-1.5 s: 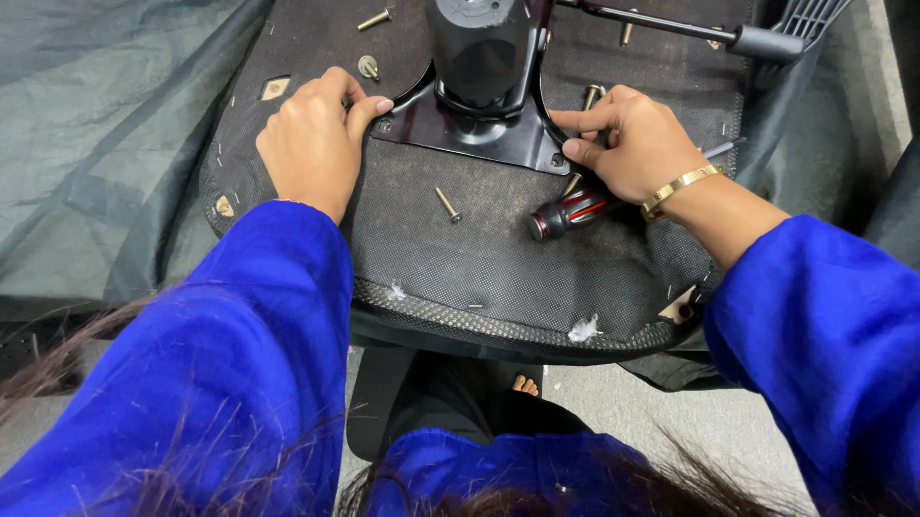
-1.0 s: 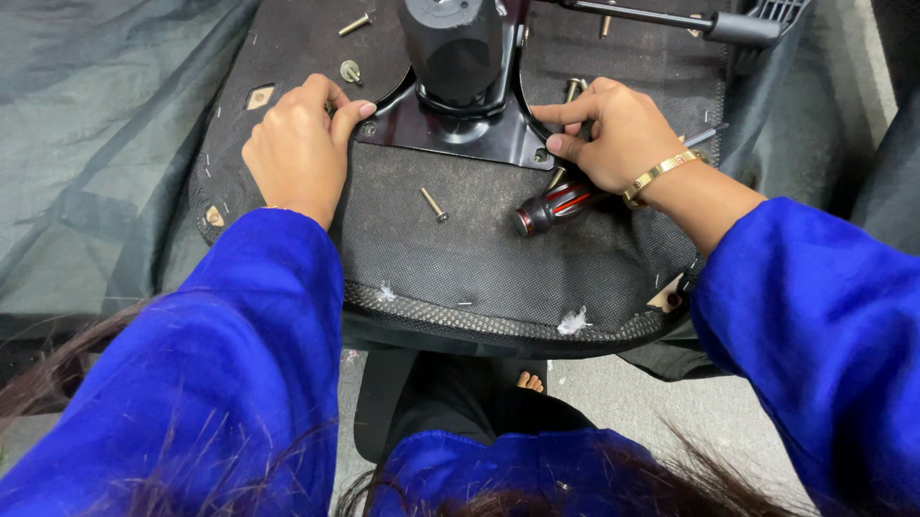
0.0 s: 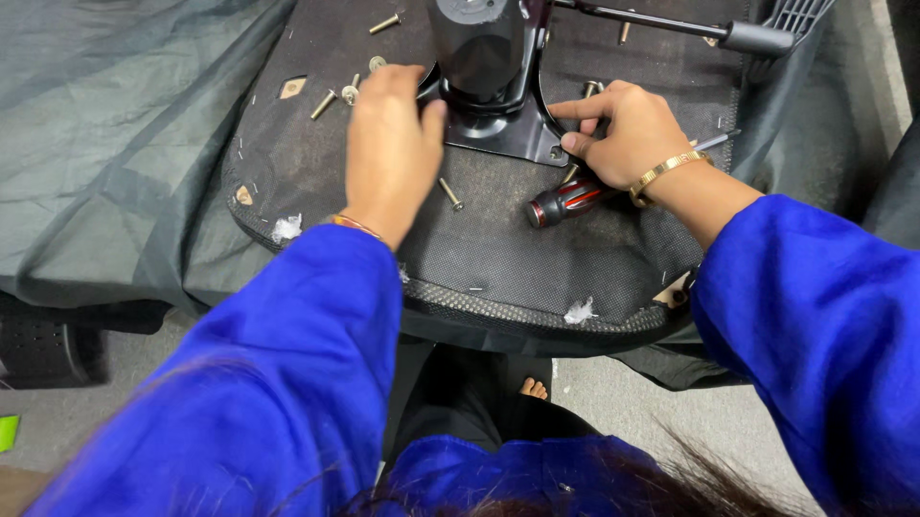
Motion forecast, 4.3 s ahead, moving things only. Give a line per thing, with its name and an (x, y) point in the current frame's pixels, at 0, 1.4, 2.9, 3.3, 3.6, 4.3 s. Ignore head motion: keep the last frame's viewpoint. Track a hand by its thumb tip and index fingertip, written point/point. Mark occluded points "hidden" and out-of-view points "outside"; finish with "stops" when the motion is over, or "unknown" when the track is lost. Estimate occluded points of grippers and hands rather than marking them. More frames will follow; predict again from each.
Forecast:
black metal chair mechanism with knob and lever: (482, 57) (491, 53) (513, 44) (523, 19) outside (515, 25)
left hand: (442, 103)/(419, 67) (538, 139)/(437, 78) (542, 124)/(451, 65) (549, 107)/(461, 42) (532, 118)/(451, 51) (397, 133)/(381, 94)
right hand: (565, 143)/(552, 107) (563, 144)/(552, 110) outside (591, 0)/outside outside (613, 33)/(617, 15)

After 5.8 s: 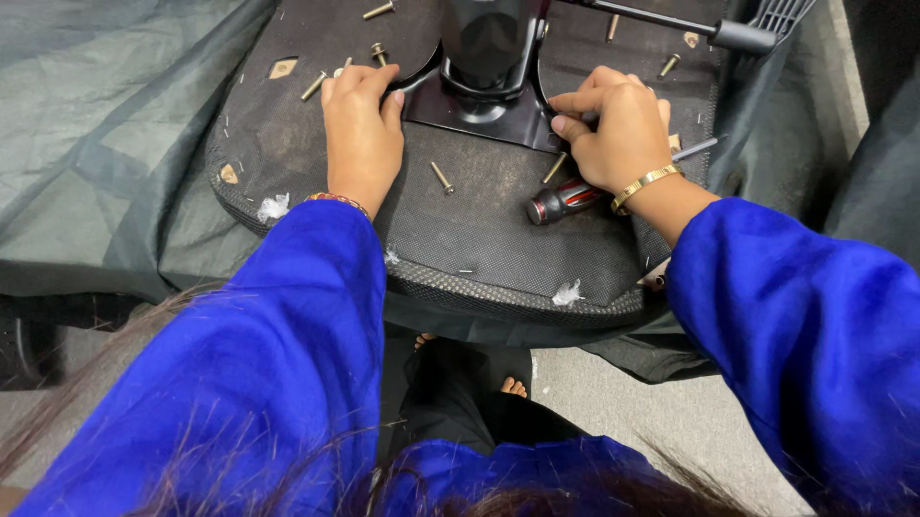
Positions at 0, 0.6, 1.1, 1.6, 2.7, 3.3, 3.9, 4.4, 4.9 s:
black metal chair mechanism with knob and lever: (486, 40) (476, 46) (478, 44) (476, 55) (469, 61) (474, 53) (480, 53) (473, 43) (474, 40)
left hand: (398, 95)/(396, 71) (394, 90)/(381, 91) (392, 89)/(379, 91) (393, 89)/(380, 90) (372, 85)/(364, 79) (375, 84)/(368, 81) (370, 108)/(372, 76) (395, 93)/(380, 89) (395, 85)/(380, 87)

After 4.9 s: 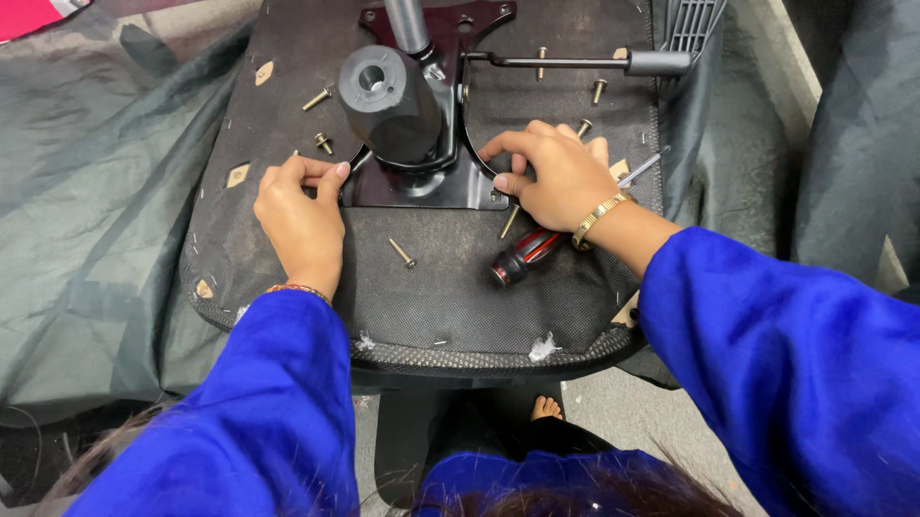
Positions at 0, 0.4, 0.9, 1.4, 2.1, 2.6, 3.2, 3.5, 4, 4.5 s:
black fabric chair seat: (428, 155) (428, 155) (428, 155) (428, 155) (428, 155) (442, 158) (445, 151) (440, 155) (444, 150) (417, 171)
left hand: (340, 167)/(327, 173) (337, 168)/(326, 168) (325, 174)/(321, 170) (327, 175)/(321, 169) (285, 204)/(244, 181) (280, 216)/(202, 227) (298, 231)/(200, 209) (293, 229)/(197, 205) (286, 226)/(244, 198) (332, 202)/(326, 177)
right hand: (495, 186)/(485, 162) (495, 185)/(486, 162) (494, 184)/(487, 163) (497, 186)/(486, 163) (510, 174)/(516, 141) (636, 149)/(658, 173) (618, 164)/(659, 197) (621, 168)/(659, 197) (621, 128)/(654, 120) (476, 186)/(491, 161)

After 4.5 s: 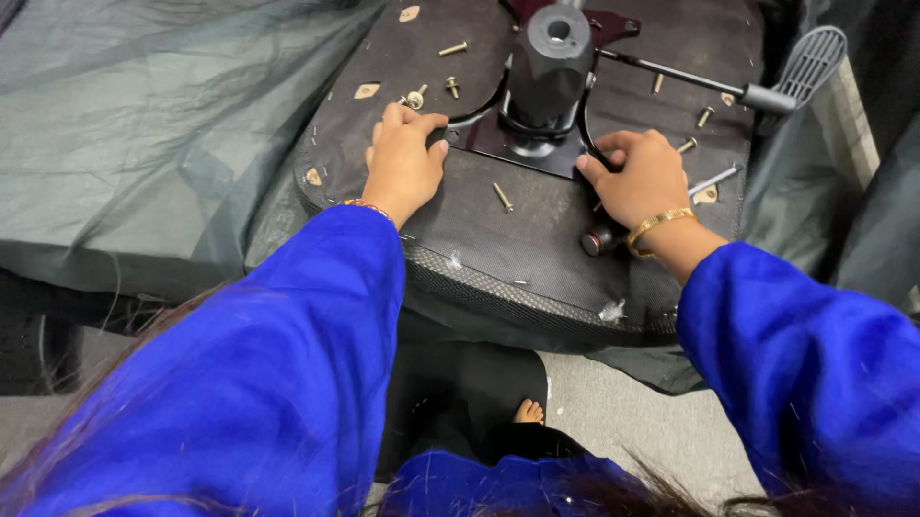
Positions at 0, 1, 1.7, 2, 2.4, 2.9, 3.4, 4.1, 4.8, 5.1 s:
black metal chair mechanism with knob and lever: (546, 79) (541, 99) (534, 103) (533, 100) (532, 103) (536, 101) (539, 99) (548, 92) stops
left hand: (444, 149)/(445, 126) (455, 132)/(441, 135) (453, 131)/(434, 133) (454, 129)/(433, 134) (455, 131)/(439, 132) stops
right hand: (584, 166)/(600, 148) (596, 172)/(608, 174) (594, 175)/(605, 177) (591, 170)/(606, 173) (597, 174)/(606, 173) (595, 177)/(607, 174) (599, 169)/(612, 170) (600, 185)/(613, 187) (593, 187)/(610, 190) (588, 180)/(612, 189)

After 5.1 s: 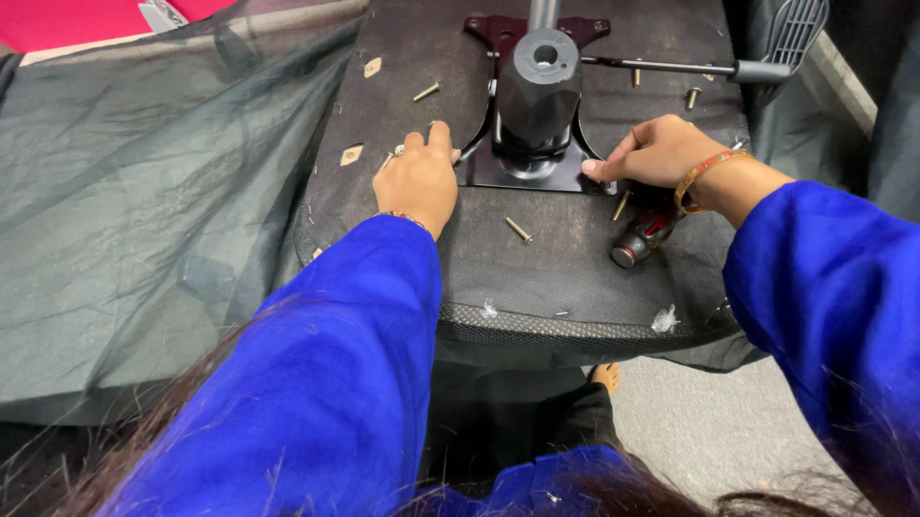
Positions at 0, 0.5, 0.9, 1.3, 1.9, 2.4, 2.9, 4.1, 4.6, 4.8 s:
left hand: (454, 150)/(435, 138) (456, 153)/(436, 161) stops
right hand: (594, 174)/(619, 176) (590, 174)/(620, 176) (591, 176)/(620, 177) (595, 181)/(617, 183) (617, 178)/(620, 174) (605, 175)/(622, 178) (605, 171)/(620, 174) (605, 170)/(621, 171) (608, 173)/(620, 174) (611, 174)/(621, 175)

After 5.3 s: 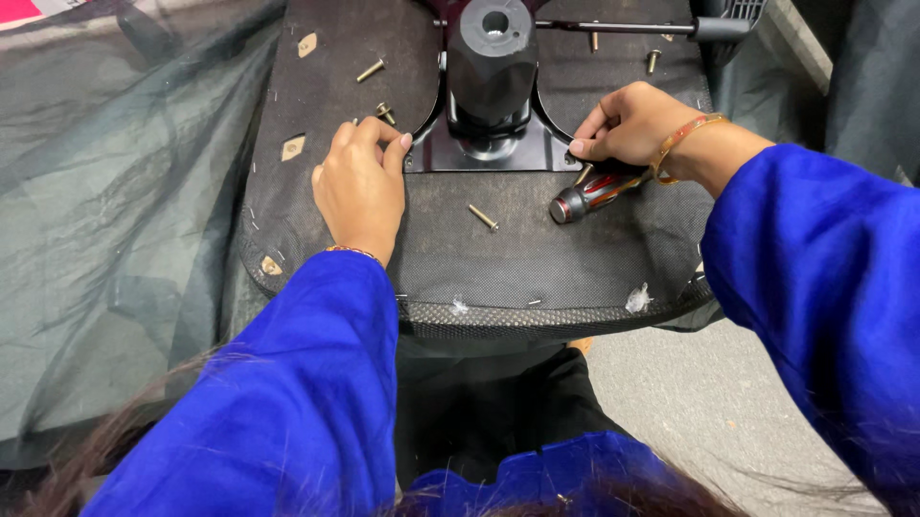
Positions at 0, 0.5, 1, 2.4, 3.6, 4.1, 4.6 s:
short brass bolt with washer: (385, 112) (385, 112) (385, 112) hidden hidden hidden (412, 167)
left hand: (406, 135)/(393, 146) (409, 135)/(393, 145) (408, 133)/(393, 146) (400, 106)/(404, 106) (410, 151)/(398, 126) (410, 153)/(398, 153) (413, 154)/(394, 155)
right hand: (575, 147)/(585, 144) (578, 145)/(587, 144) (533, 142)/(571, 116) (529, 152)/(561, 123) stops

